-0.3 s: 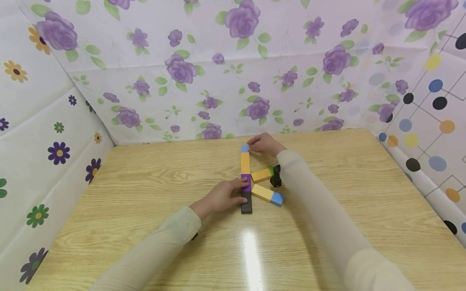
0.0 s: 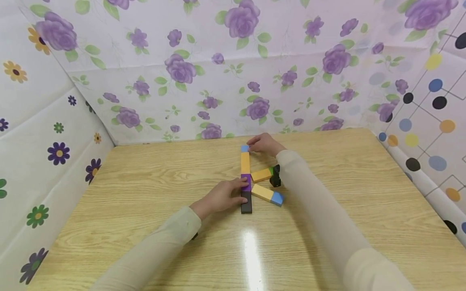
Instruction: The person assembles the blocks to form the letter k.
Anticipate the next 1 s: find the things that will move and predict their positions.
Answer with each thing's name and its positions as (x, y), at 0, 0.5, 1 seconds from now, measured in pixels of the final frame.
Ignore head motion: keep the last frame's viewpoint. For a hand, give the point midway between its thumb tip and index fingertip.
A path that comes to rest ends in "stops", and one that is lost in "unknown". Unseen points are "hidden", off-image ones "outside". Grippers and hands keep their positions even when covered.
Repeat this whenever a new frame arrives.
right hand: (245, 147) (249, 143) (262, 135)

